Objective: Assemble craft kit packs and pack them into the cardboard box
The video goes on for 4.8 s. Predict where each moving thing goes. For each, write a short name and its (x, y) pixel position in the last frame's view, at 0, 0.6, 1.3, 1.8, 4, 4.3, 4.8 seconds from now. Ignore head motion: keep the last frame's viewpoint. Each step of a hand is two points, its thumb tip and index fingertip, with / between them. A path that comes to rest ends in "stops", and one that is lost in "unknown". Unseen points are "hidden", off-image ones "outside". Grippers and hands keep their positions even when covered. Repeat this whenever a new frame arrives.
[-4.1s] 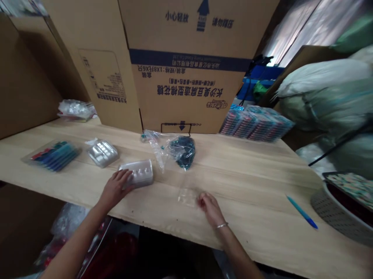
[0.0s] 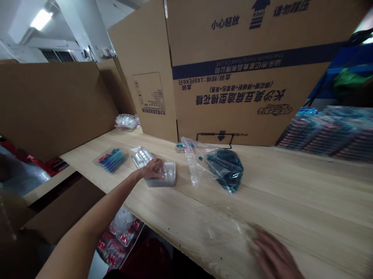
stack of clear five-pocket trays: (161, 174) (162, 174) (171, 185) (178, 189) (169, 182) stops
left hand: (163, 178)/(161, 170) (165, 177)/(165, 178) (180, 195)/(176, 171) (185, 203)/(178, 177) (193, 221)/(191, 211) (192, 230)/(192, 220) (190, 193)/(195, 189)

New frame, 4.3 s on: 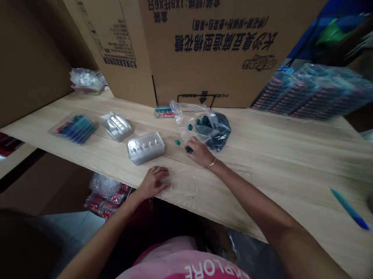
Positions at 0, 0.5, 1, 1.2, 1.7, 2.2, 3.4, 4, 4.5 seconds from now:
small teal square piece: hidden hidden (184, 176) (186, 184) (199, 220) (194, 188) hidden (190, 189) (190, 189)
small teal square piece: hidden (175, 158) (175, 158) (175, 158) (175, 158) (175, 158) (183, 184) stops
small teal square piece: hidden hidden hidden hidden hidden hidden hidden (188, 162) (174, 175)
left hand: (169, 184)/(170, 177) (169, 155)/(173, 152) (180, 174)/(178, 169) (185, 187)/(182, 179) (194, 213)/(191, 210) (187, 198)/(188, 197) (179, 183)/(178, 181) (183, 164)/(187, 161) (176, 175)/(172, 173)
right hand: (187, 150)/(184, 148) (204, 161)/(199, 161) (186, 178)/(184, 175) (186, 184)/(184, 180) (202, 218)/(204, 217) (196, 189)/(194, 191) (184, 186)/(182, 184) (193, 164)/(190, 161) (174, 178)/(174, 173)

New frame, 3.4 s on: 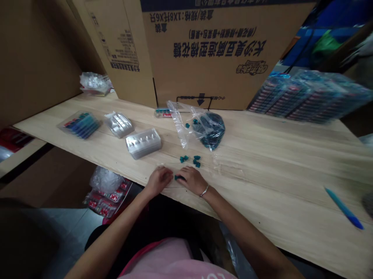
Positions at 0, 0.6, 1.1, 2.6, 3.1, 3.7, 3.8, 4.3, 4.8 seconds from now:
small teal square piece: hidden (183, 158) (167, 167) (168, 175) stops
small teal square piece: hidden hidden hidden (182, 157) (178, 163) (173, 186) (171, 193) (163, 203) (160, 208)
left hand: (173, 176)/(173, 174) (179, 159)/(182, 157) (169, 166)/(166, 166) (166, 180)/(168, 175) (169, 173)/(171, 174) (175, 186)/(173, 187) (174, 195)/(172, 193) (171, 199)/(170, 202) (168, 202)/(166, 199)
right hand: (178, 180)/(176, 178) (188, 160)/(185, 157) (168, 170)/(168, 166) (181, 160)/(179, 159) (185, 163)/(182, 162) (174, 191)/(175, 184) (174, 197)/(174, 192) (171, 199)/(165, 198) (169, 201)/(170, 200)

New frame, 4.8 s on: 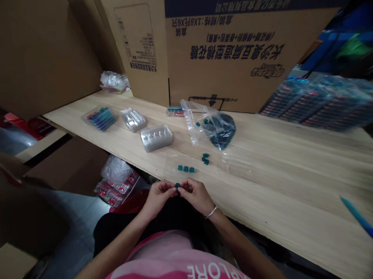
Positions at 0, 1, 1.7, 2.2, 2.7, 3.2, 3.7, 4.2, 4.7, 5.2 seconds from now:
small teal square piece: (177, 186) (178, 191) (172, 169) (174, 163) stops
small teal square piece: hidden hidden hidden hidden (190, 173) (169, 178) (165, 163) (167, 163) hidden hidden
left hand: (179, 189)/(176, 187) (181, 193)/(178, 191) (172, 175)/(172, 172) (171, 172)/(172, 168) (186, 177)/(185, 172) (168, 179)/(168, 176) (168, 165)/(169, 161) (167, 165)/(168, 162) (165, 165)/(166, 164) (161, 164)/(160, 160)
right hand: (179, 190)/(179, 189) (178, 193)/(181, 194) (174, 174)/(176, 174) (190, 161)/(188, 162) (192, 176)/(191, 172) (170, 179)/(172, 177) (180, 162)/(178, 159) (203, 152)/(199, 153) (171, 160)/(168, 159) (162, 166)/(162, 167)

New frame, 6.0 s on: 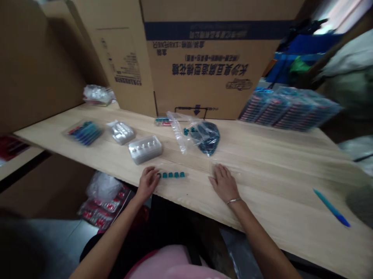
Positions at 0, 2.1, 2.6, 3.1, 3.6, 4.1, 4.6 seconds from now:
blue and teal pen-shaped tool: hidden hidden hidden (127, 222) (142, 211) (174, 198) (199, 178)
red plastic stool: hidden (121, 208) (119, 219) (131, 230) hidden hidden hidden

